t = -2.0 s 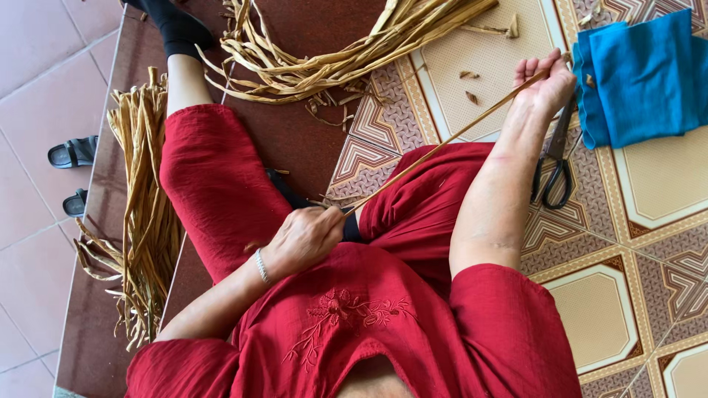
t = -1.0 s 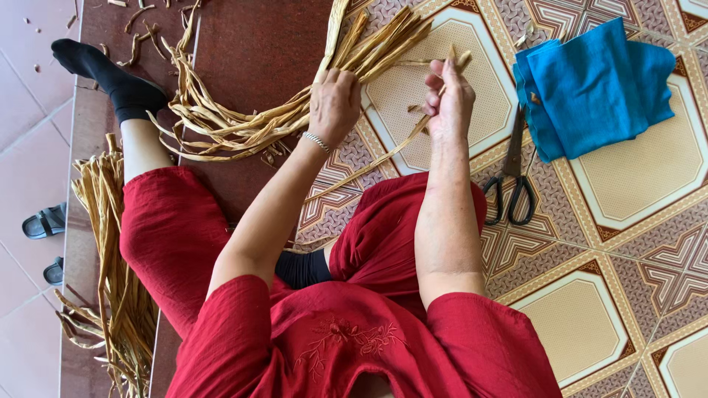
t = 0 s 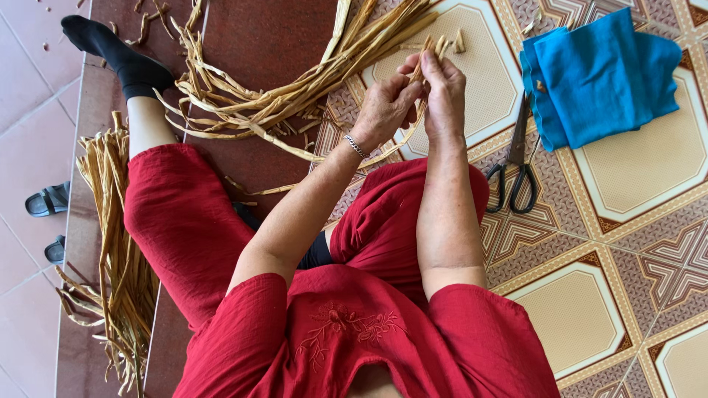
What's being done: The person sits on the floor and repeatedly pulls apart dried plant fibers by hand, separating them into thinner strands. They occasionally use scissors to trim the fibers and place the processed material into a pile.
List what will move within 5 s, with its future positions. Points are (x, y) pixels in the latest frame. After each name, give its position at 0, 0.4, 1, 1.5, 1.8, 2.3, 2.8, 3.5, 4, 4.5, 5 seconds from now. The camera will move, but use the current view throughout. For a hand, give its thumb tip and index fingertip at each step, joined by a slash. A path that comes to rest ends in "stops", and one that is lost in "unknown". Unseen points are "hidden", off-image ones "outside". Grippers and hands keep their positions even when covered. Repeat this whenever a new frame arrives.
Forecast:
bunch of dried plant fibers: (382, 156) (328, 176) (409, 127) (413, 123) (409, 124) (404, 128) (370, 149) (371, 149) (394, 138) (358, 149) (375, 137)
dried fiber strand: (315, 158) (365, 165) (382, 200) (359, 223) (354, 225) (336, 142) (304, 178) (250, 194) (277, 188) (284, 180) (322, 157)
dried fiber strand: hidden hidden hidden hidden hidden hidden hidden (311, 156) (319, 146) (352, 188) (375, 189)
left hand: (418, 85)/(420, 99) (406, 146)/(402, 152) (362, 222)/(352, 223) (284, 300)/(273, 301) (228, 344)/(216, 349) (213, 222)/(209, 200) (350, 65)/(349, 59) (412, 72)/(414, 77) (416, 83)/(414, 98) (389, 166)/(386, 170) (313, 258)/(307, 261)
right hand: (432, 53)/(417, 58) (492, 55)/(478, 53) (518, 63)/(519, 57) (529, 56)/(531, 48) (534, 53)/(536, 47) (539, 46)/(521, 46) (468, 38)/(455, 43) (425, 40)/(418, 41) (452, 34)/(440, 40) (491, 53)/(480, 52) (529, 42)/(520, 45)

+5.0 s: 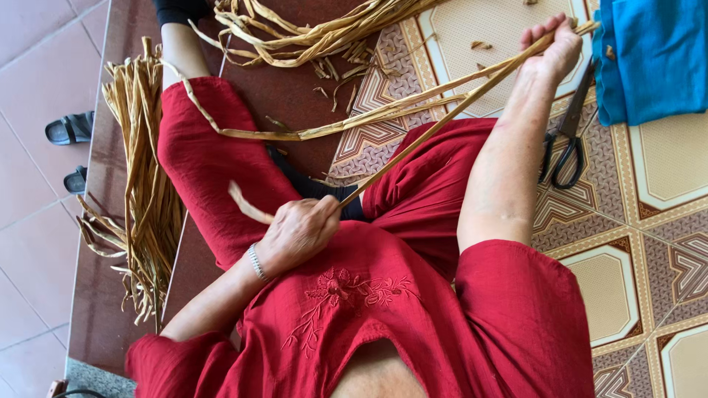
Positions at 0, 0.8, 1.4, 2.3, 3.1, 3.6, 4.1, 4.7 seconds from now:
bunch of dried plant fibers: (398, 108) (409, 102) (391, 110) (411, 105) (377, 107) (384, 100) (400, 93) (405, 98)
dried fiber strand: (398, 156) (375, 128) (376, 149) hidden hidden hidden hidden hidden
dried fiber strand: hidden hidden hidden (339, 123) (389, 122) (404, 149) (403, 140) (389, 124)
left hand: (335, 213)/(328, 216) (323, 97)/(325, 80) (395, 13)/(390, 19) (454, 16)/(457, 21) (431, 101)/(427, 116) (374, 188)/(367, 188) (301, 219)/(293, 223) (347, 16)/(340, 6)
right hand: (574, 16)/(563, 18) (579, 1)/(560, 0) outside (467, 0)/(453, 3) (535, 9)/(524, 5) (554, 2)/(548, 3) outside outside

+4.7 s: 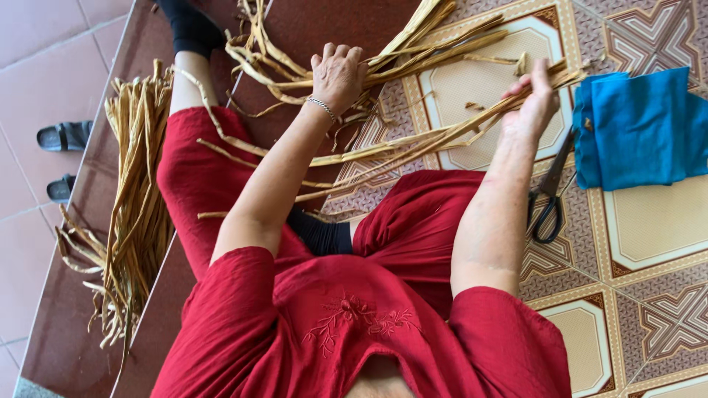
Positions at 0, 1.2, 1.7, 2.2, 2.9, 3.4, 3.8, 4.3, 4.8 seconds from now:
bunch of dried plant fibers: (409, 144) (404, 150) (389, 146) (396, 151) (406, 153) (409, 160) (422, 158) (413, 163) (405, 139)
dried fiber strand: (393, 166) (374, 194) (370, 188) (364, 196) hidden hidden hidden hidden hidden
thin dried fiber strand: hidden (384, 141) (391, 165) (396, 145) hidden hidden hidden hidden hidden
thin dried fiber strand: hidden hidden hidden hidden (366, 114) (373, 148) (377, 156) (375, 150) (402, 162)
left hand: (365, 68)/(360, 58) (376, 148)/(373, 149) (369, 186)/(368, 184) (383, 109)/(383, 107) (407, 94)/(399, 96) (409, 138)/(402, 137) (413, 145)/(411, 126) (445, 104)/(444, 113) (413, 168)/(409, 172)
right hand: (548, 62)/(538, 62) (508, 68)/(502, 68) (501, 76)/(498, 75) (498, 78)/(490, 78) (493, 76)/(486, 81) (474, 84)/(464, 91) (473, 69)/(471, 72) (474, 72)/(463, 75) (518, 77)/(509, 74)

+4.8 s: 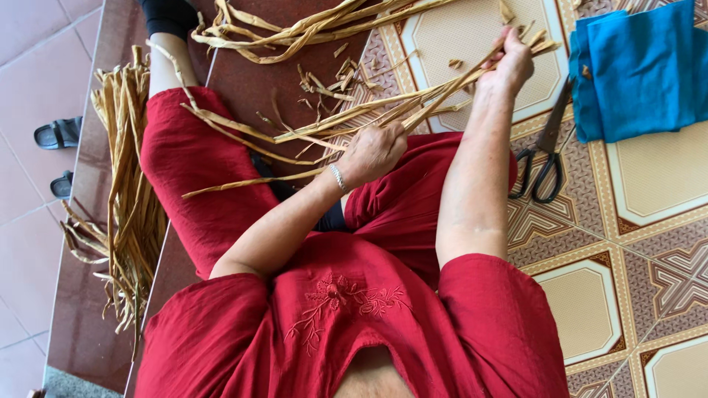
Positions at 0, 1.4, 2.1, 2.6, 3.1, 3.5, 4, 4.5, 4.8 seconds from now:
bunch of dried plant fibers: (398, 107) (399, 112) (393, 120) (397, 123) (371, 122) (432, 93) (406, 95) (414, 99) (413, 90)
dried fiber strand: hidden hidden (357, 100) (360, 101) (371, 114) (392, 117) (389, 164) (371, 186) (361, 166)
left hand: (401, 135)/(398, 139) (340, 64)/(342, 52) (393, 90)/(386, 94) (421, 56)/(427, 61) (439, 67)/(439, 84) (420, 110)/(415, 113) (318, 209)/(308, 210) (241, 278)/(229, 280) (189, 268)/(176, 276)
right hand: (516, 31)/(506, 28) (548, 18)/(532, 17) (482, 17)/(473, 17) (454, 20)/(443, 15) (489, 12)/(475, 17) (559, 24)/(553, 26) (589, 12)/(574, 18) (583, 14)/(573, 25) (591, 8)/(577, 16)

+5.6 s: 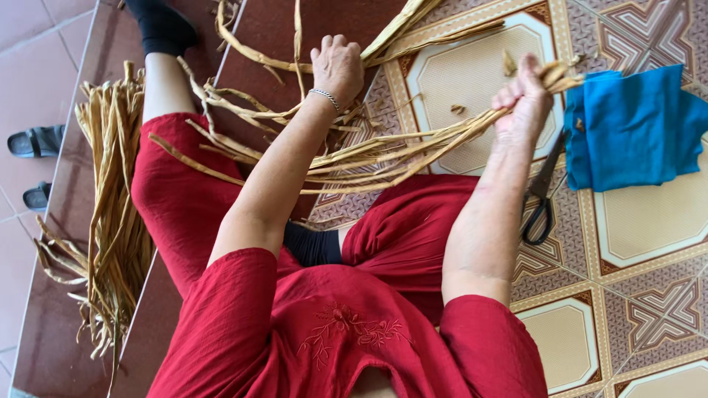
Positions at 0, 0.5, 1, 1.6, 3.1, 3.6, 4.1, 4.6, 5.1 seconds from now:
bunch of dried plant fibers: (409, 149) (392, 174) (400, 162) (387, 161) (412, 128) (417, 122) (431, 119) (414, 123) (398, 133)
wide dried fiber strand: (337, 77) (352, 135) (363, 136) (372, 138) (403, 196) (395, 204) (390, 129) (356, 140) hidden
dried fiber strand: hidden (332, 80) (332, 80) (332, 80) (332, 80) (332, 80) (332, 80) (343, 57) (363, 104)
left hand: (359, 61)/(355, 56) (382, 120)/(390, 121) (409, 118)/(407, 100) (442, 92)/(436, 110) (290, 302)/(284, 301) (240, 346)/(234, 342) (261, 168)/(250, 139) (376, 36)/(366, 26) (403, 91)/(402, 91)
right hand: (532, 59)/(525, 61) (459, 62)/(442, 68) (452, 65)/(451, 68) (474, 58)/(467, 64) (562, 61)/(563, 59) (565, 53)/(564, 58) (577, 57)/(555, 53) (529, 52)/(522, 53) (491, 38)/(479, 39)

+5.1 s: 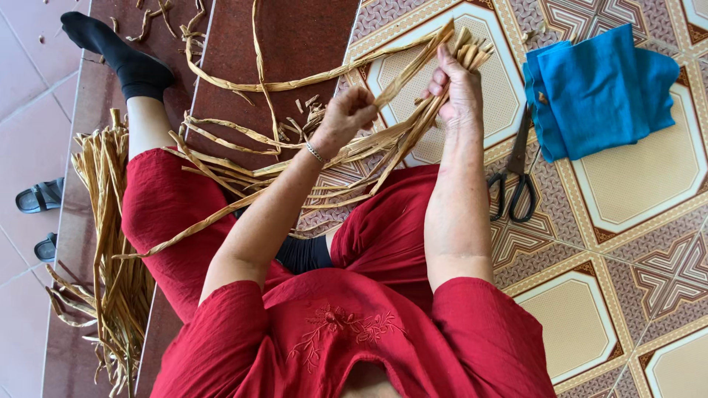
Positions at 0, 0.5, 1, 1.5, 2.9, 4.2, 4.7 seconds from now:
bunch of dried plant fibers: (376, 147) (380, 148) (369, 152) (383, 128) (382, 118) (364, 123) (362, 125)
dried fiber strand: (343, 124) (347, 131) (346, 137) (367, 176) (315, 147) hidden hidden
left hand: (375, 107)/(374, 108) (420, 74)/(418, 89) (421, 96)/(420, 116) (382, 177)/(376, 183) (185, 214)/(183, 212) (64, 41)/(78, 54) (187, 131)/(199, 128)
right hand: (447, 46)/(437, 48) (431, 53)/(424, 61) (452, 48)/(450, 48) (506, 44)/(499, 46) (538, 37)/(522, 43) (447, 24)/(445, 34) (443, 19)/(443, 27)

